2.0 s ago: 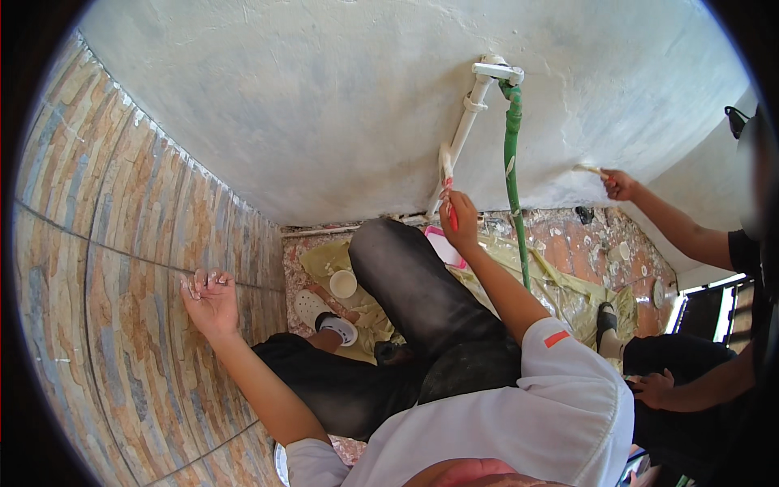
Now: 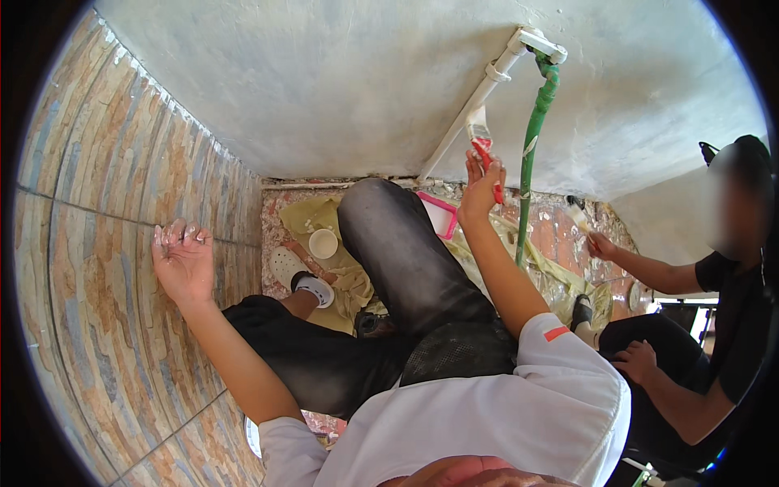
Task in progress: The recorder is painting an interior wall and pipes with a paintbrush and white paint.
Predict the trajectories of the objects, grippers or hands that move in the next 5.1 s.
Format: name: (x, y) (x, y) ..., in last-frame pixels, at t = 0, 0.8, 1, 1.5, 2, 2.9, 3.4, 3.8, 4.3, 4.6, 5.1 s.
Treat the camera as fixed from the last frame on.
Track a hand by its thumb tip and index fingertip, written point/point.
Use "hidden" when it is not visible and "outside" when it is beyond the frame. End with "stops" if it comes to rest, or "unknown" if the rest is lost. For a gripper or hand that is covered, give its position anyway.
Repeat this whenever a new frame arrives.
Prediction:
red-handled paintbrush: (483, 147) (457, 184) (456, 158) (448, 167) (552, 128) (603, 69) (544, 131) (531, 115) (575, 111) (515, 159) (592, 128)
left hand: (158, 227)/(166, 246) (157, 229)/(164, 246) (155, 236)/(163, 253) (151, 236)/(159, 253) (138, 251)/(147, 267) (136, 271)/(140, 276) (137, 270)/(142, 276) (138, 267)/(143, 275) (137, 269)/(141, 275) (136, 267)/(140, 271) (131, 268)/(142, 285)
right hand: (497, 160)/(489, 154) (460, 184)/(457, 182) (459, 175)/(457, 168) (446, 189)/(446, 176) (534, 172)/(541, 160) (627, 102)/(612, 93) (560, 138)/(551, 135) (535, 128)/(532, 121) (577, 130)/(570, 122) (525, 168)/(519, 166) (596, 146)/(587, 137)

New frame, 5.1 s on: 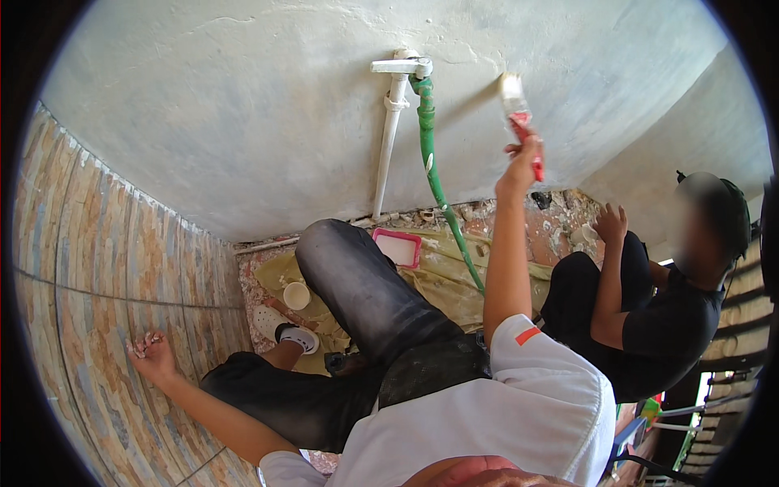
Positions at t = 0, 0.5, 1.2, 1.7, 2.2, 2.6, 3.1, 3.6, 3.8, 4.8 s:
red-handled paintbrush: (520, 122) (483, 170) (313, 175) (248, 251) (293, 283) (301, 288) stops
left hand: (128, 338)/(139, 352) (135, 332)/(137, 331) (167, 311)/(152, 285) (183, 304)/(166, 279) (172, 297)/(160, 280) (179, 303)/(165, 285) (177, 301)/(160, 282) (176, 297)/(159, 280) (169, 297)/(151, 281) (170, 304)/(148, 283)
right hand: (527, 139)/(518, 132) (497, 173)/(486, 163) (381, 201)/(352, 185) (248, 240)/(251, 246) (288, 289)/(292, 283) (296, 290)/(302, 286) stops

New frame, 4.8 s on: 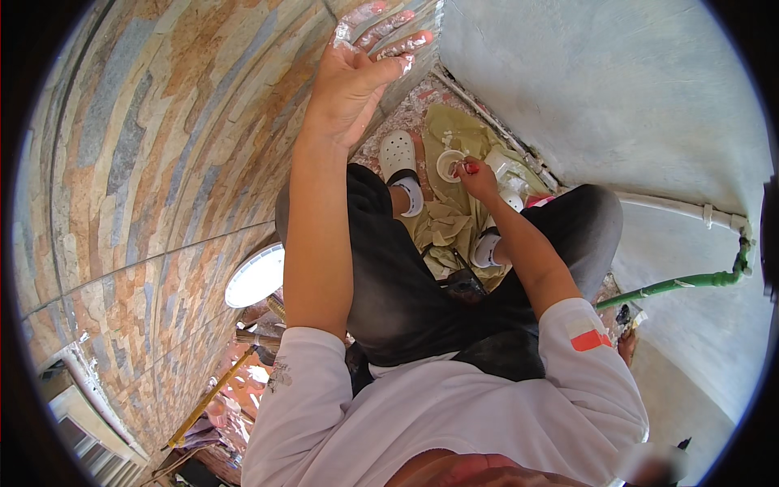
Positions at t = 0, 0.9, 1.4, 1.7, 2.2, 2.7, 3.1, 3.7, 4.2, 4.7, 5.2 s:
left hand: (398, 63)/(383, 11) (376, 46)/(373, 15) (353, 69)/(378, 23) (363, 71)/(380, 28) (382, 78)/(416, 14) (385, 67)/outside (380, 67)/outside (369, 70)/(409, 4) (377, 71)/outside (379, 72)/(416, 1) (379, 77)/outside
right hand: (455, 168)/(459, 162) (458, 165)/(462, 164) (459, 167)/(461, 168) (458, 166)/(461, 167) (458, 170)/(463, 165) (461, 164)/(465, 164) (469, 158)/(472, 160) (469, 161)/(472, 163) (467, 161)/(469, 163) (465, 163)/(468, 164) (461, 165)/(466, 163)

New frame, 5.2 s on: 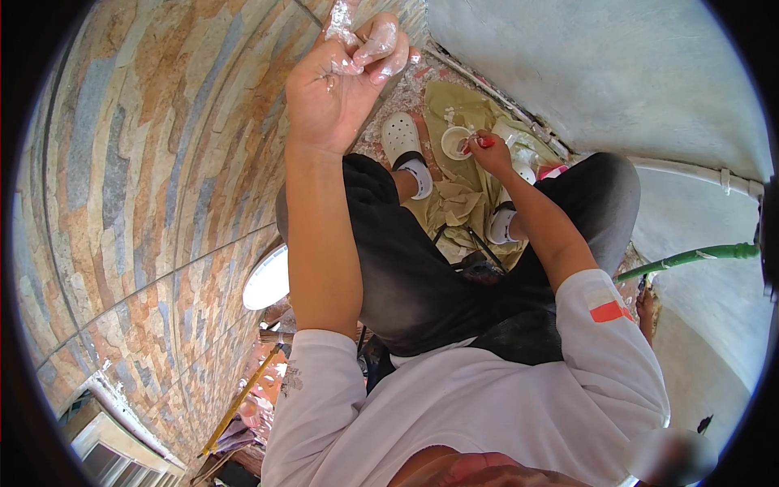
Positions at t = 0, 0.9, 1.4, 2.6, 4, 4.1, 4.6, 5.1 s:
red-handled paintbrush: (472, 144) (473, 144) (473, 142) (470, 144) (593, 43) (655, 37) (622, 46) hidden
left hand: (359, 61)/outside (347, 50)/outside (342, 49)/outside (358, 38)/(371, 4) (322, 9)/(345, 8) (331, 11)/(353, 12) (325, 18)/(335, 32) (323, 15)/(337, 28)
right hand: (469, 141)/(474, 138) (468, 143)/(472, 138) (472, 139)/(474, 138) (468, 145)/(471, 140) (620, 58)/(606, 55) (671, 69)/(664, 62) (622, 79)/(622, 67) unknown

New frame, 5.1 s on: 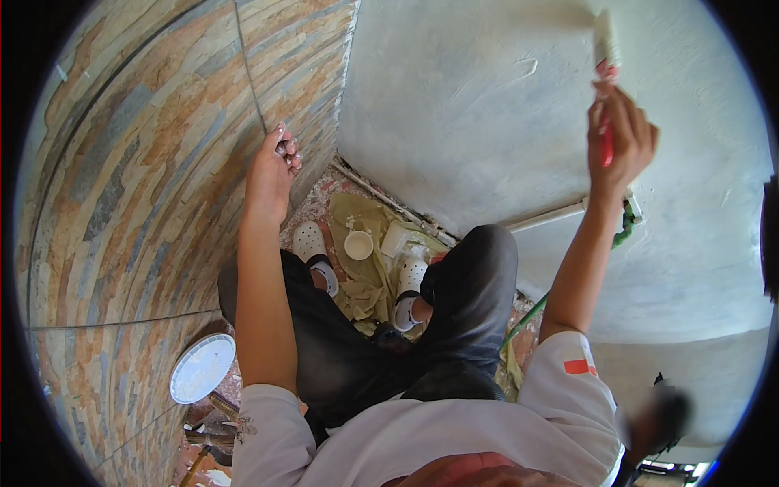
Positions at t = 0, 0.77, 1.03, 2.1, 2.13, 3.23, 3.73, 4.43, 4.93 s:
red-handled paintbrush: (606, 79) (509, 97) (451, 153) (580, 63) (561, 73) (493, 138) (455, 167) (444, 172) (532, 74)
left hand: (280, 125)/(286, 138) (282, 124)/(290, 136) (296, 128)/(303, 141) (288, 115)/(294, 129) (287, 114)/(293, 129) (285, 129)/(294, 140) (292, 121)/(299, 134) (293, 121)/(302, 136) (282, 110)/(290, 124)
right hand: (592, 105)/(593, 92) (510, 113)/(507, 101) (455, 168)/(450, 159) (566, 89)/(560, 78) (557, 94)/(551, 83) (498, 151)/(496, 144) (456, 187)/(455, 181) (451, 187)/(445, 178) (526, 97)/(525, 85)

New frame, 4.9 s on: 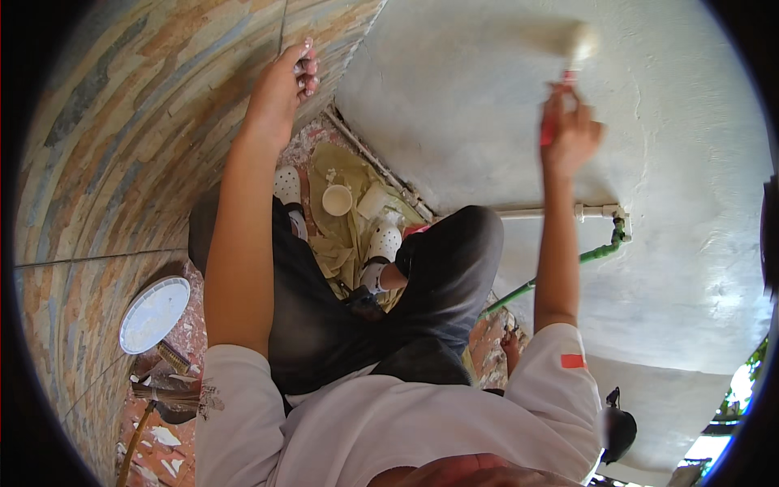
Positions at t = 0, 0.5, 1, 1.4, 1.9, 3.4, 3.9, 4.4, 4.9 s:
red-handled paintbrush: (567, 79) (524, 71) (430, 134) (621, 112) (520, 129) (563, 97) (432, 151) (450, 142) (574, 121)
left hand: (306, 39)/(309, 56) (289, 55)/(293, 69) (311, 58)/(315, 74) (299, 49)/(303, 64) (288, 65)/(291, 79) (297, 57)/(300, 73) (298, 67)/(305, 80) (306, 51)/(310, 66) (288, 51)/(291, 69)
right hand: (554, 97)/(557, 86) (526, 90)/(527, 76) (429, 154)/(428, 152) (608, 125)/(616, 115) (511, 154)/(513, 142) (543, 113)/(552, 100) (428, 160)/(428, 151) (440, 164)/(440, 154) (555, 134)/(563, 121)

